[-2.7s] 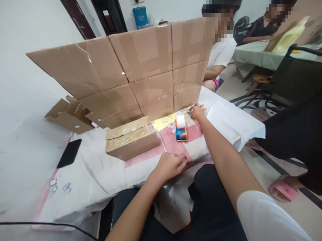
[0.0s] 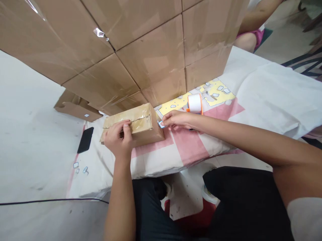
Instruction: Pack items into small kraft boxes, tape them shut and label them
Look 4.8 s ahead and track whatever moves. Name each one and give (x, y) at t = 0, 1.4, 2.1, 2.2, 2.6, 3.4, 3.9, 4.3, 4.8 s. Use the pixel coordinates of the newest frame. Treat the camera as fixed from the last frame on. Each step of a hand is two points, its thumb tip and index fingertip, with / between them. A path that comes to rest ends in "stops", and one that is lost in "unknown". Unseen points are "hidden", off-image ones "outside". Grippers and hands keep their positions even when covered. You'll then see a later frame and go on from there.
taped kraft box: (136, 127) (133, 126) (132, 126) (133, 126) (133, 126) (134, 126) (133, 126) (129, 127) (128, 127)
small white label sticker: (162, 125) hidden hidden hidden (159, 118) (159, 122) (158, 123) hidden hidden
left hand: (125, 125)/(131, 124) (126, 124)/(132, 125) (126, 124)/(132, 125) (126, 124)/(132, 125) (126, 124)/(132, 125) (126, 124)/(132, 125) (131, 125)/(133, 125) (157, 131)/(136, 121) (155, 133)/(141, 126)

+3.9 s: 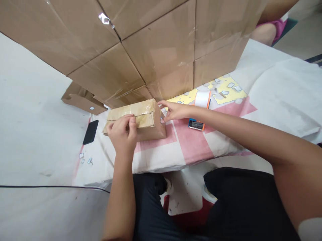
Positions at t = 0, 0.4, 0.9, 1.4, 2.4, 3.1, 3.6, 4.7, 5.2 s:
taped kraft box: (137, 121) (133, 122) (132, 122) (130, 124) outside (286, 51) (262, 37) stops
kraft box with scalloped flaps: (82, 98) (82, 98) (82, 98) (82, 98) (82, 98) (82, 98) (82, 98) (79, 92) (73, 101)
green and white carton: hidden hidden hidden hidden hidden hidden hidden (102, 97) (98, 104)
left hand: (135, 120)/(137, 120) (161, 127)/(140, 116) (159, 129)/(145, 122) (159, 129)/(142, 120) outside (232, 156)/(240, 151) (140, 156)/(146, 154) (98, 103)/(83, 106) (97, 112)/(77, 115)
right hand: (162, 123)/(158, 112) (161, 127)/(157, 119) (161, 125)/(158, 120) (158, 128)/(158, 120) outside unknown

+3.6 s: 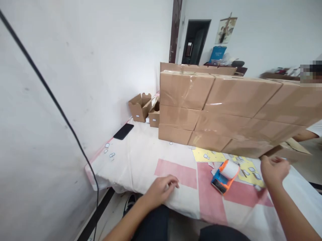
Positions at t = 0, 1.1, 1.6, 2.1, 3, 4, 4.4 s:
kraft box with scalloped flaps: (140, 108) (141, 105) (137, 109) (135, 109) (162, 157) (190, 172) (187, 176)
green and white carton: hidden (149, 114) (146, 119) (145, 116) (186, 166) (236, 161) (181, 171)
left hand: (175, 185)/(179, 187) (144, 117)/(133, 112) (141, 123)/(128, 117) (139, 122)/(126, 115) (147, 178)/(135, 153) (165, 171)/(165, 151) (166, 163)/(165, 145)
right hand: (265, 154)/(273, 153) (143, 120)/(146, 121) (143, 125)/(144, 125) (140, 124)/(142, 124) (184, 165)/(192, 153) (240, 161)/(232, 142) (187, 175)/(174, 164)

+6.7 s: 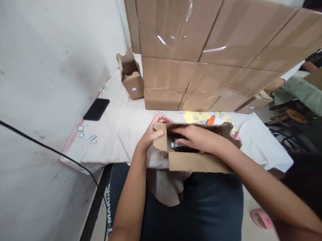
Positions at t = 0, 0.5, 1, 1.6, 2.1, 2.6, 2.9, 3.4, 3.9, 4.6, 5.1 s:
kraft box with scalloped flaps: (197, 147) (202, 150) (202, 149) (199, 147) (194, 143) (191, 135) (185, 129) stops
blue and orange tape dispenser with roll: (214, 120) (214, 120) (214, 120) (214, 120) (214, 120) (210, 127) (209, 125) (222, 133) (252, 128) (239, 126) (234, 130)
green and white carton: (180, 145) (191, 148) (191, 148) hidden hidden hidden hidden hidden hidden hidden hidden
left hand: (165, 133)/(167, 121) (166, 128)/(164, 131) (169, 124)/(163, 120) (173, 124)/(169, 120) (193, 150)/(189, 136) (187, 143)/(189, 125) (184, 134)/(185, 121) (238, 155)/(233, 158) (256, 190)/(251, 198) (247, 183)/(243, 190) (236, 166)/(225, 176)
right hand: (180, 144)/(172, 137) (245, 143)/(235, 135) (242, 142)/(222, 135) (228, 147)/(228, 130) (216, 134)/(217, 123) (211, 123)/(211, 122) (213, 120)/(212, 119) (263, 133)/(234, 141) outside/(278, 121) (302, 121)/(260, 118) (278, 117)/(256, 131)

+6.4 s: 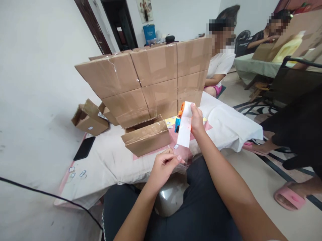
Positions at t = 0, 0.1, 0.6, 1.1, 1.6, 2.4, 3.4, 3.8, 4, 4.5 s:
blue and orange tape dispenser with roll: (184, 116) (183, 116) (181, 119) (178, 122) (177, 129) (176, 129) (176, 129) (174, 129) (174, 129) (175, 139)
left hand: (181, 155)/(186, 161) (181, 155)/(186, 161) (175, 149)/(179, 155) (176, 151)/(179, 156) (177, 152)/(181, 157) (179, 155)/(178, 163) (184, 156)/(185, 164) (184, 156)/(184, 165) (184, 156)/(182, 165) (188, 158)/(188, 166)
right hand: (191, 101)/(186, 107) (186, 103)/(184, 108) (180, 107)/(180, 111) (175, 115)/(176, 116) (172, 119)/(176, 118) (175, 123)/(178, 120) (177, 121)/(178, 116) (176, 119)/(177, 116) (177, 120)/(176, 117) (175, 127)/(174, 122)

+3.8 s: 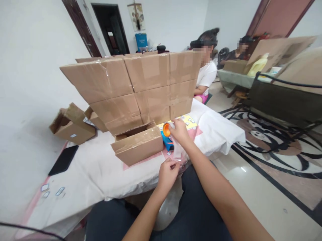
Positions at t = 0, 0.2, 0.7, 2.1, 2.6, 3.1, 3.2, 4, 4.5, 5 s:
blue and orange tape dispenser with roll: (168, 135) (168, 135) (170, 145) (177, 142) (178, 142) (176, 141) (176, 140) (176, 139) (173, 138) (173, 135)
left hand: (178, 163)/(179, 172) (179, 163)/(177, 173) (183, 165)/(183, 173) (194, 168)/(194, 176) (199, 169)/(202, 175) (198, 168)/(201, 172) (197, 166)/(200, 171) (192, 160)/(194, 166) (193, 160)/(196, 165) (185, 168)/(188, 172)
right hand: (170, 125)/(171, 122) (171, 126)/(170, 123) (169, 133)/(168, 128) (171, 138)/(176, 130) (176, 139)/(175, 130) (178, 141)/(172, 130) (176, 140)/(172, 129) (175, 137)/(173, 127) (174, 137)/(170, 126) (173, 133)/(175, 122)

